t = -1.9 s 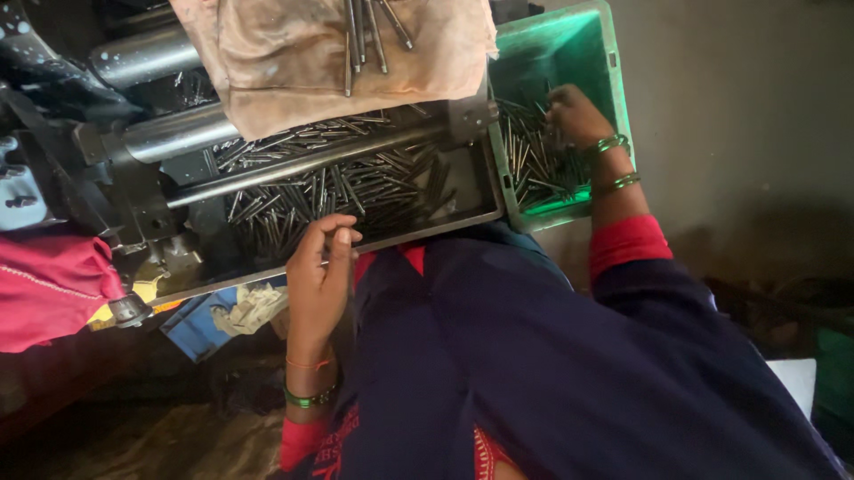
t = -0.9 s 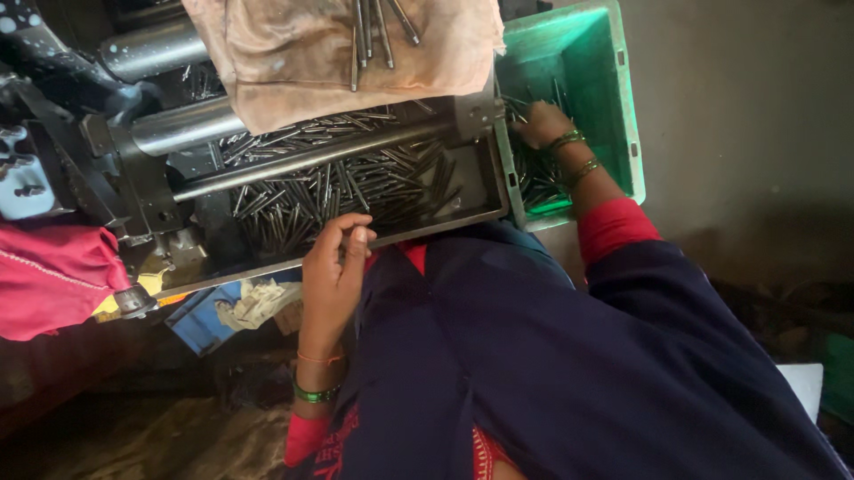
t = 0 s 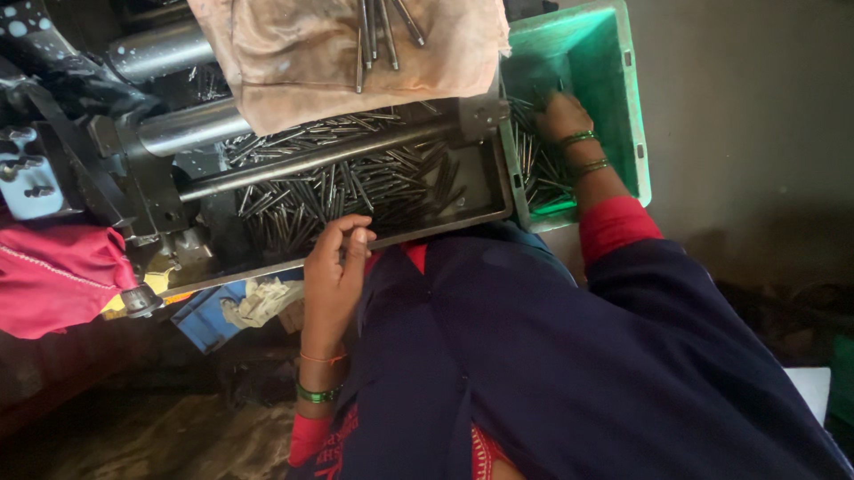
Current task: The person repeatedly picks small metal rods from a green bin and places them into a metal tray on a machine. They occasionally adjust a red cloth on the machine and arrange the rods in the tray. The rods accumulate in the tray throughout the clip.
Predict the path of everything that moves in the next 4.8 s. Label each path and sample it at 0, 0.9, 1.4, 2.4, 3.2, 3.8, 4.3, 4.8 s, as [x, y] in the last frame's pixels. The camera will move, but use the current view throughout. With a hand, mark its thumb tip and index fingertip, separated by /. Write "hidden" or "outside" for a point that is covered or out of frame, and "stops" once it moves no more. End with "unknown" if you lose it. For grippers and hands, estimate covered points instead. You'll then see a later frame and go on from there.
bunch of metal rods: hidden hidden hidden [549, 127] [520, 135] [310, 69] [295, 37] [305, 1]
left hand: [364, 231]/[367, 220] [355, 248]/[361, 236] [312, 284]/[317, 268] [216, 350]/[230, 326] [90, 388]/[112, 356] outside outside outside
right hand: [530, 112]/[539, 101] [507, 115]/[520, 97] [471, 138]/[482, 123] [543, 110]/[531, 117] [483, 126]/[485, 121] outside outside [78, 75]/[4, 8]

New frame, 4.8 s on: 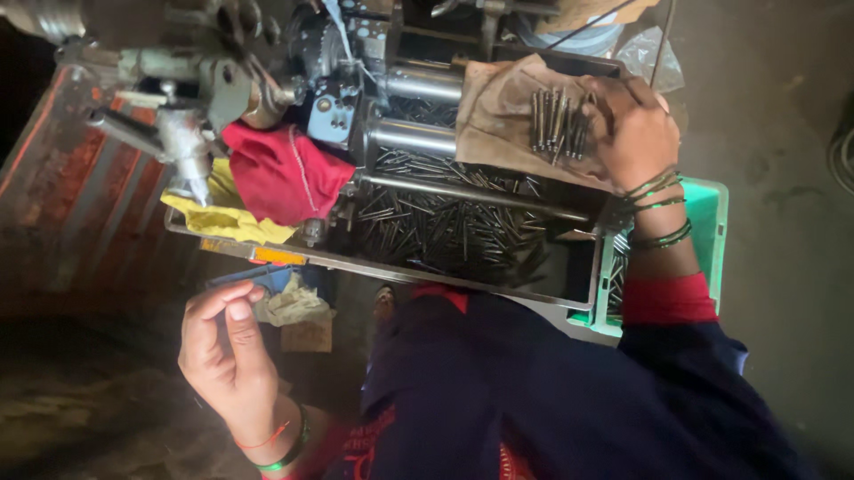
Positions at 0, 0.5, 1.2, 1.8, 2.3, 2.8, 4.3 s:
small metal rod: hidden hidden hidden [451, 36] [334, 50] [303, 41] [334, 44]
left hand: [242, 297]/[250, 291] [247, 361]/[255, 357] [130, 238]/[136, 230] [131, 211]/[123, 182] [162, 204]/[132, 166] [57, 152]/outside [136, 75]/[122, 6]
right hand: [593, 114]/[593, 86] [577, 111]/[600, 104] [535, 81]/[563, 59] [447, 54]/[455, 49] [334, 62]/[330, 49] [308, 31]/[323, 44] [354, 45]/[387, 56]

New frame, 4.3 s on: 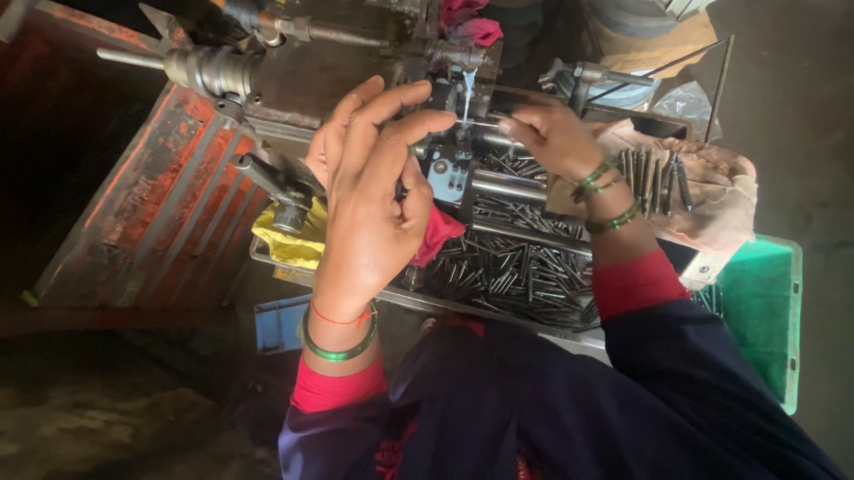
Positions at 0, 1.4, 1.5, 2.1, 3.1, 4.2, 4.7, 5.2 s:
small metal rod: [479, 123] [441, 120] [438, 119] [438, 134] hidden hidden hidden hidden
left hand: [409, 172]/[443, 124] [380, 168]/[400, 128] [372, 171]/[392, 133] [381, 193]/[402, 171] [473, 218]/[500, 213] unknown
right hand: [502, 126]/[526, 136] [473, 124]/[449, 98] [473, 119]/[445, 102] [468, 174]/[455, 136] [676, 244]/[687, 240] [778, 303]/[784, 295] [698, 328]/[711, 327] [689, 319]/[702, 325]

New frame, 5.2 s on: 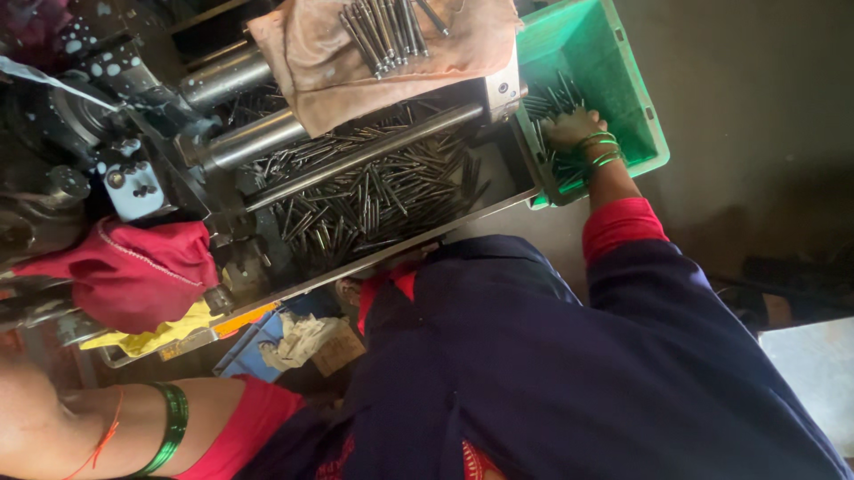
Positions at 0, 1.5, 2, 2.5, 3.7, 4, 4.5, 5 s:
bunch of metal rods: hidden [580, 90] [572, 101] [562, 106] outside [361, 49] [366, 51] [357, 19]
right hand: [540, 127]/[559, 123] [564, 89]/[562, 91] [572, 82]/[576, 79] [565, 84]/[569, 80] [387, 13]/outside [344, 40]/[317, 57] [360, 35]/[327, 62] [374, 19]/[323, 2]

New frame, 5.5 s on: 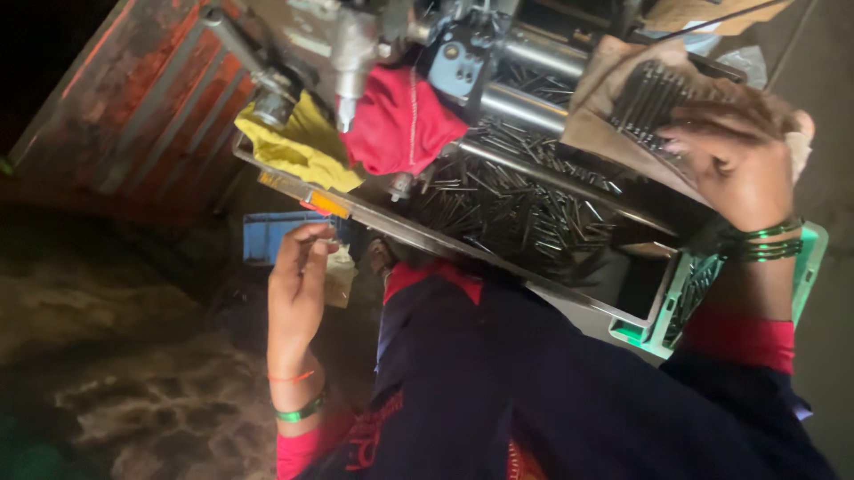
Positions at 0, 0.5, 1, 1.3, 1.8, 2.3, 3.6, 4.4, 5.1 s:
red cloth: [403, 120] [403, 120] [400, 121] [334, 147] [235, 165] [146, 199] hidden [313, 36] [334, 10]
small metal rod: hidden [690, 139] [581, 174] [578, 189] [510, 210] hidden hidden [543, 77] [479, 2]
left hand: [319, 246]/[323, 230] [326, 236]/[324, 223] [365, 142]/[349, 143] [255, 137]/[262, 145] [137, 109]/[132, 113] [8, 95]/[31, 137] unknown
right hand: [681, 142]/[673, 137] [689, 128]/[687, 125] [574, 177]/[572, 166] [572, 195]/[567, 182] [504, 212]/[500, 203] [285, 244]/[288, 214] [383, 111]/[401, 77] [522, 83]/[517, 68] outside/[495, 9]

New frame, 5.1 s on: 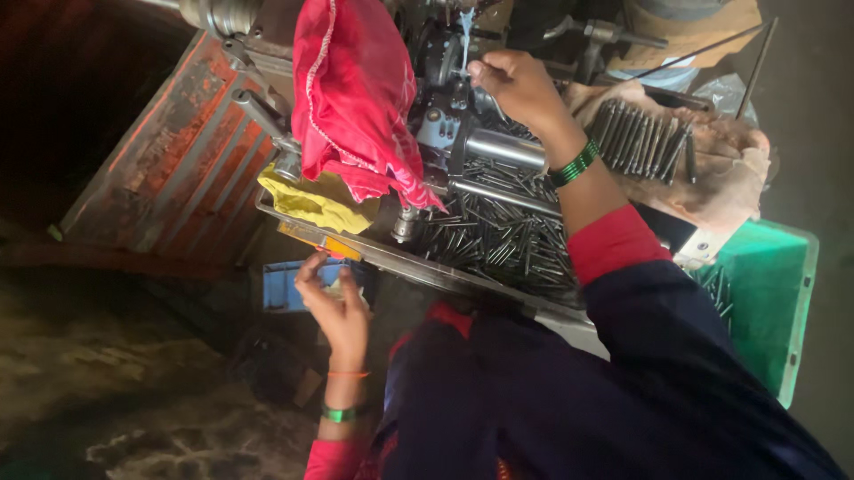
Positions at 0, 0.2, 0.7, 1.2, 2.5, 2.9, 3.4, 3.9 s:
left hand: [344, 268]/[318, 257] [333, 281]/[315, 273] [337, 262]/[326, 252] [334, 212]/[322, 201] [359, 194]/[323, 187] [355, 196]/[339, 190] [350, 195]/[334, 198] [350, 195]/[346, 205]
right hand: [473, 68]/[476, 75] [465, 70]/[472, 79] [464, 71]/[471, 79] [536, 68]/[530, 70] [500, 92]/[480, 64] [633, 162]/[630, 149] [631, 180]/[657, 139] [623, 180]/[646, 100]

